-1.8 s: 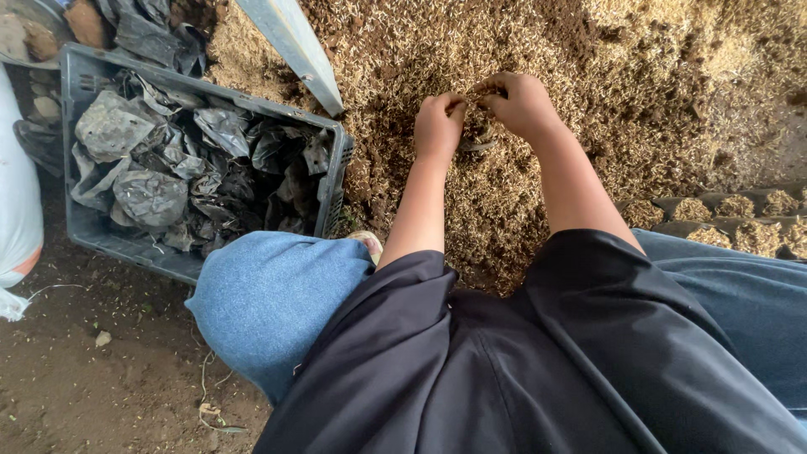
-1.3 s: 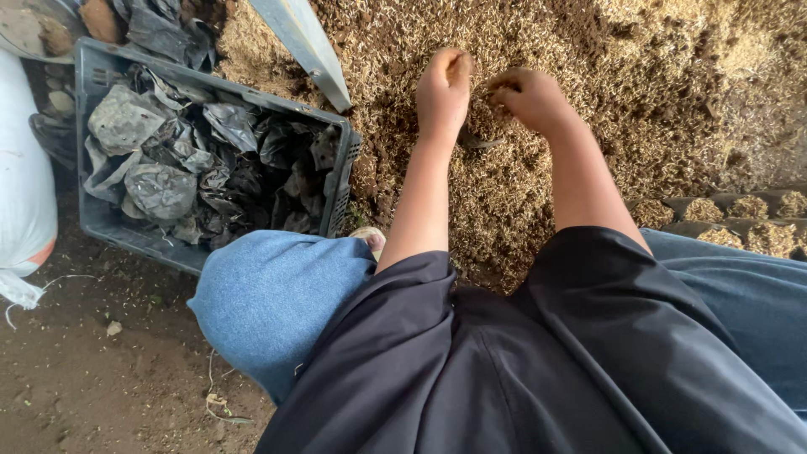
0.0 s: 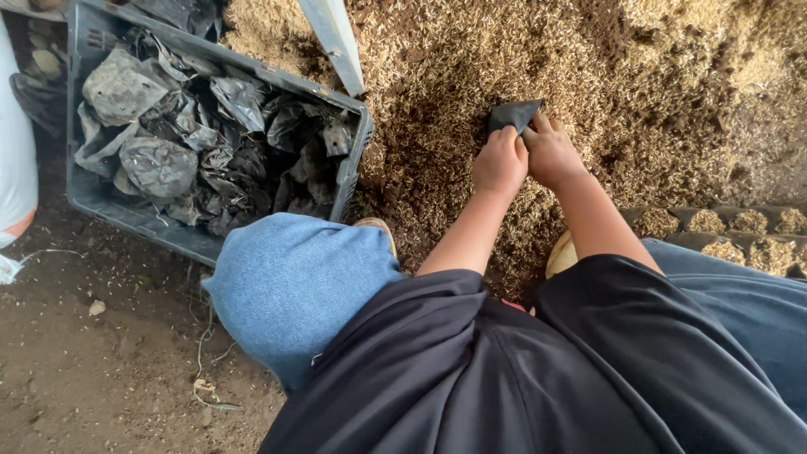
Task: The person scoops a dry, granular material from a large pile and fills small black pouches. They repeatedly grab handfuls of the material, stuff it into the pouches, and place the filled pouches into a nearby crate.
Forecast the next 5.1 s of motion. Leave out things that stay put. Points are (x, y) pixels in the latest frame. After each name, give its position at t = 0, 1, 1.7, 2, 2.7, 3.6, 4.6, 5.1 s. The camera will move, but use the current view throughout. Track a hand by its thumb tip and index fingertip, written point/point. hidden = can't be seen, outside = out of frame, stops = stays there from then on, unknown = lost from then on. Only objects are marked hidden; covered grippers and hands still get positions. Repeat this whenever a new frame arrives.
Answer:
small black plastic pouch: (512, 119) (508, 119) (515, 112) (504, 115) (513, 108) (499, 122) stops
left hand: (518, 138)/(514, 139) (506, 118)/(502, 130) (498, 111)/(494, 114) (492, 133)/(485, 136) (500, 118)/(498, 121) (491, 97)/(484, 102) (494, 126)/(490, 150) (479, 127)/(479, 145)
right hand: (525, 146)/(519, 135) (530, 157)/(510, 136) (537, 115)/(539, 107) (536, 106)/(530, 96) (514, 150)/(514, 116) (518, 116)/(530, 105) (518, 105)/(505, 94) (532, 89)/(513, 81)

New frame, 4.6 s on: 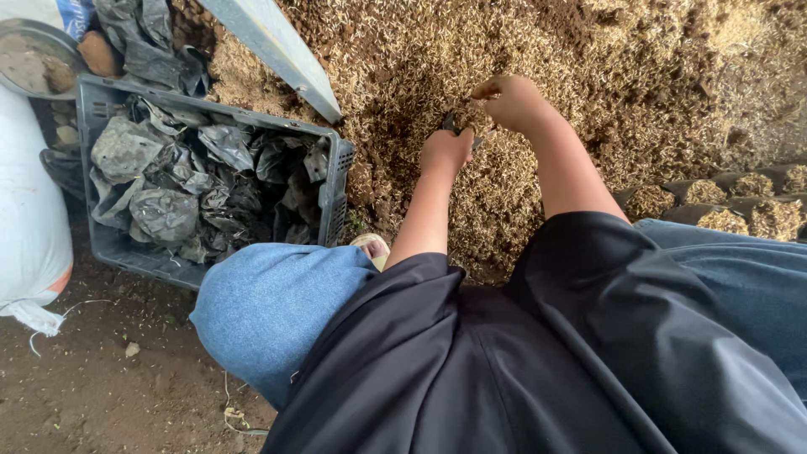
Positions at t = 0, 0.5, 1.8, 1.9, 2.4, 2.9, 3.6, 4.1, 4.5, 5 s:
left hand: (468, 134)/(467, 158) (455, 137)/(458, 154) (467, 139)/(471, 157) (468, 142)/(468, 160) (461, 134)/(449, 151) (460, 132)/(448, 148) (460, 137)/(459, 157) (451, 121)/(440, 114) (455, 131)/(444, 123) (455, 123)/(447, 135)
right hand: (485, 112)/(471, 103) (498, 94)/(479, 88) (497, 135)/(466, 110) (493, 146)/(467, 119) (484, 97)/(489, 92) (537, 93)/(556, 84) (486, 109)/(477, 101) (490, 94)/(471, 90) (455, 95)/(440, 85) (480, 120)/(463, 107)

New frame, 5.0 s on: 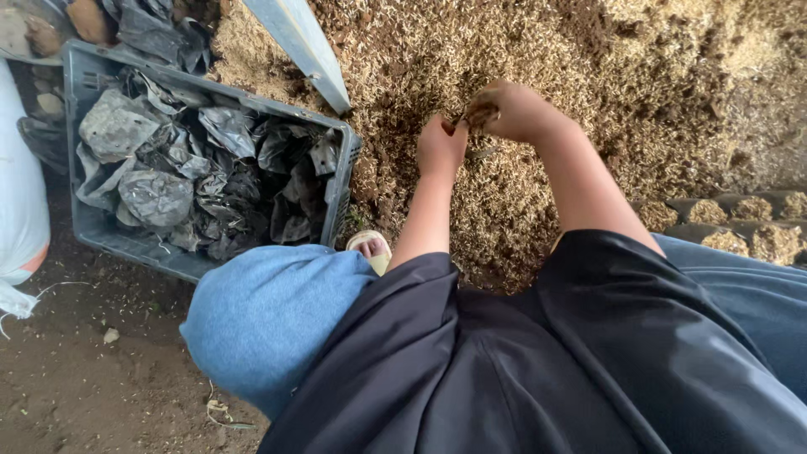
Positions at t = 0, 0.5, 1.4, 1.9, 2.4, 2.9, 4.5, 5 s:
small black plastic pouch: (474, 129) (473, 140) (480, 124) (479, 125) (481, 137) (491, 140) (579, 102) outside
left hand: (462, 125)/(453, 137) (458, 131)/(456, 144) (473, 114)/(468, 118) (464, 120)/(453, 137) (472, 139)/(455, 152) (472, 117)/(444, 131) (524, 62)/(515, 78) outside
right hand: (489, 124)/(471, 110) (495, 163)/(475, 120) (480, 115)/(488, 113) (488, 111)/(495, 109) (481, 136)/(504, 121) (510, 120)/(513, 122) (556, 143)/(556, 117) (804, 355)/outside

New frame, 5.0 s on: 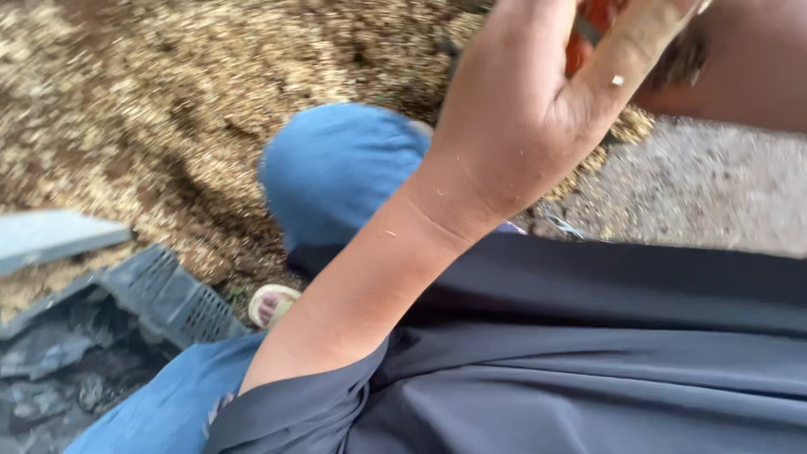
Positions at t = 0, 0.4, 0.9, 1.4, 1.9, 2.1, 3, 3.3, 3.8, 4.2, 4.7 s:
small black plastic pouch: (675, 61) (680, 87) (630, 70) (629, 66) (631, 40) hidden hidden hidden hidden hidden hidden
small black plastic pouch: hidden hidden hidden hidden hidden hidden hidden hidden (180, 424) (163, 436) outside
left hand: (661, 13)/(622, 11) outside outside/(655, 17) outside/(640, 9) outside outside (199, 431)/(203, 414) (259, 328)/(252, 326) (185, 410)/(187, 426) outside/(161, 444) outside
right hand: (611, 113)/(597, 37) (653, 150)/(635, 95) (593, 117)/(603, 66) (598, 106)/(637, 84) (612, 27)/(624, 13) outside (132, 363)/(120, 349) (157, 363)/(151, 362) (146, 352)/(142, 352) (126, 366)/(127, 360) outside

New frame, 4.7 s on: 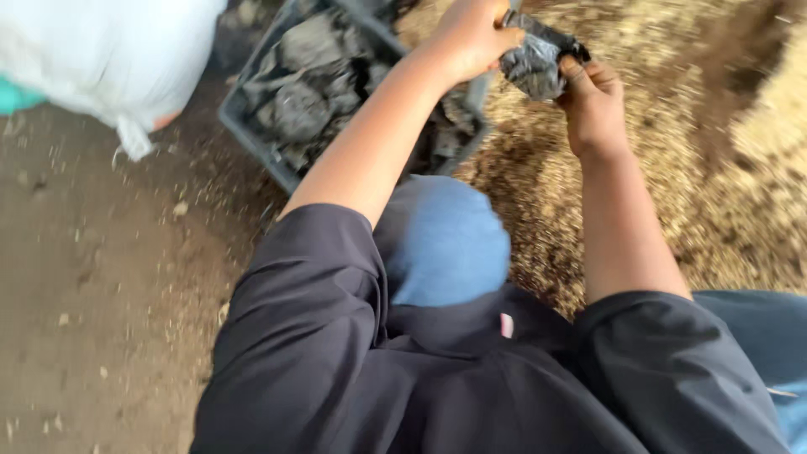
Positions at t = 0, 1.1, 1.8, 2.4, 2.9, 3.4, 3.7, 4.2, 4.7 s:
small black plastic pouch: (540, 58) (578, 149) (587, 153) (585, 144) (587, 141) (596, 141) (603, 151) (608, 150) (571, 173)
left hand: (522, 33)/(506, 23) (567, 157)/(555, 161) (573, 157)/(561, 147) (563, 129)/(551, 147) (558, 139)/(554, 142) (566, 131)/(559, 136) (577, 142)/(577, 138) (568, 155)/(564, 156) (557, 150)/(553, 152)
right hand: (565, 64)/(561, 67) (588, 150)/(598, 142) (598, 141)/(591, 145) (585, 158)/(585, 155) (623, 123)/(604, 140) (615, 127)/(599, 131) (633, 128)/(615, 137) (597, 159)/(590, 159) (553, 201)/(563, 183)

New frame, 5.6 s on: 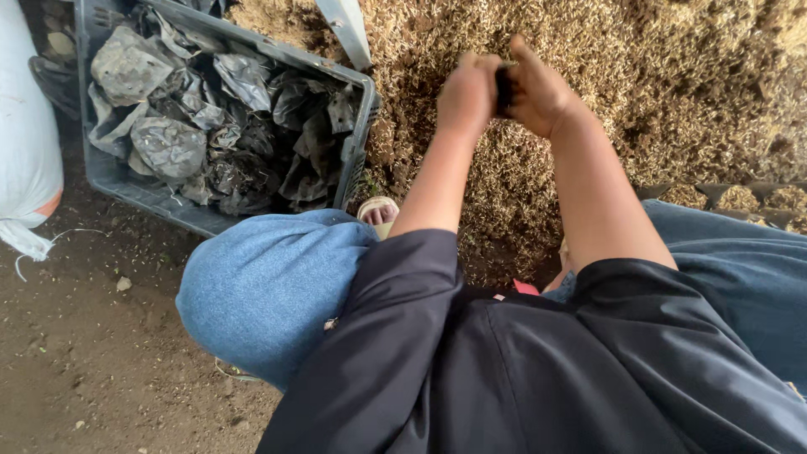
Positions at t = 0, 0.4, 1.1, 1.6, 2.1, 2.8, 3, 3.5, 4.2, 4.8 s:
small black plastic pouch: (503, 88) (472, 64) (503, 99) (506, 99) (507, 101) (506, 96) (501, 94) (510, 103) (499, 94) (497, 87)
left hand: (492, 74)/(492, 79) (448, 44)/(446, 40) (500, 63)/(497, 64) (491, 77)/(492, 73) (490, 81)/(487, 79) (495, 91)/(478, 99) (489, 94)/(480, 105) (490, 93)/(479, 109) (500, 119)/(492, 137) (481, 94)/(483, 104)
right hand: (517, 41)/(489, 68) (474, 143)/(492, 76) (538, 45)/(535, 45) (519, 97)/(529, 80) (555, 84)/(514, 44) (522, 80)/(514, 67) (522, 75)/(509, 61) (526, 131)/(539, 90) (520, 64)/(530, 57) (535, 72)/(535, 68)

